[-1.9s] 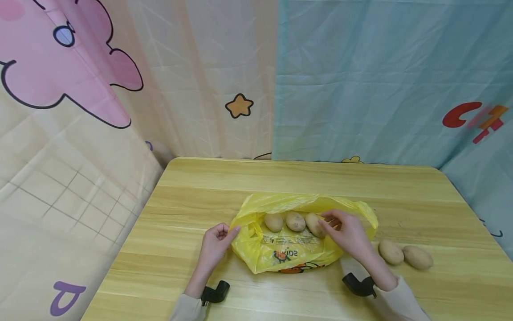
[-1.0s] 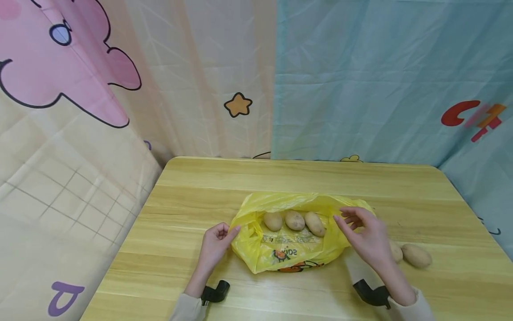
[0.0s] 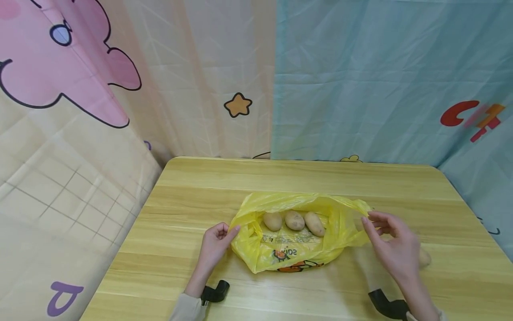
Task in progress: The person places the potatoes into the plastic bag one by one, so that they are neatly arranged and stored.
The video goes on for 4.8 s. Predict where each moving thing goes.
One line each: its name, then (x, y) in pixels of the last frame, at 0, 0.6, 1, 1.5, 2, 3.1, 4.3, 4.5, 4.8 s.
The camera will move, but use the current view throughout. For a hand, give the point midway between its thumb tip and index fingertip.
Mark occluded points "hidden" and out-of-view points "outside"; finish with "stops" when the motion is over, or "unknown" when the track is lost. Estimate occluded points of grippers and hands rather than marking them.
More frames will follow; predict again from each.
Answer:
right hand: (366, 220) (384, 219) (389, 221) (392, 225) (393, 230) (390, 241) (381, 245) stops

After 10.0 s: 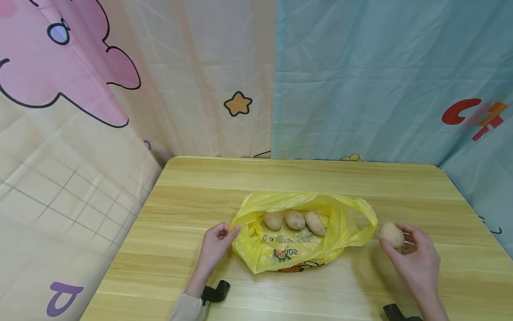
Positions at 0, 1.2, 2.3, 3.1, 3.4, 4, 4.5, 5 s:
light brown potato: (392, 235) (388, 226) (373, 213) (345, 210) (331, 211) (312, 218) (300, 224) (294, 229)
right hand: (389, 234) (386, 226) (369, 215) (339, 211) (324, 211) (306, 220) (293, 227) (286, 233)

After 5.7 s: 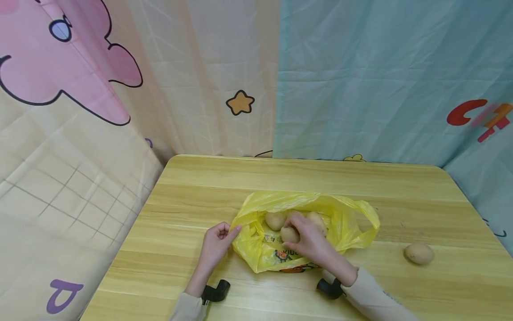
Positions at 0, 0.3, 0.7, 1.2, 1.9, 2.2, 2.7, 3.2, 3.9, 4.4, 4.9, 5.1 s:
right hand: (282, 240) (281, 240) (281, 240) (280, 239) (282, 236) (283, 235) (284, 235) (287, 234) (301, 226) (313, 215) (332, 204) (340, 201)

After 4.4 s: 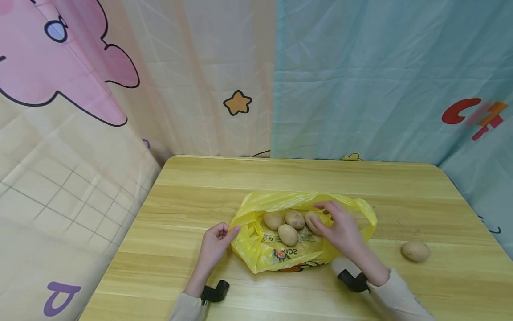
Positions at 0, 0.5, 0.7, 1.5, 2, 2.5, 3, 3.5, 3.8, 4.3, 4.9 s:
right hand: (311, 214) (330, 203) (337, 200) (375, 201) (391, 210) (401, 219) (404, 232) (406, 238) (408, 241) stops

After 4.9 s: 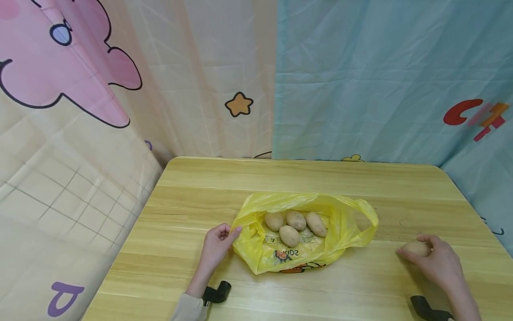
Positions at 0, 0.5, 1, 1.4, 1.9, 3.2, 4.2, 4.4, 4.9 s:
light brown potato: (417, 251) (416, 244) (416, 240) (417, 237) (417, 234) (408, 225) (372, 220) (366, 219) (348, 219)
right hand: (411, 244) (411, 241) (410, 237) (411, 234) (411, 231) (402, 223) (368, 222) (361, 222) (344, 223)

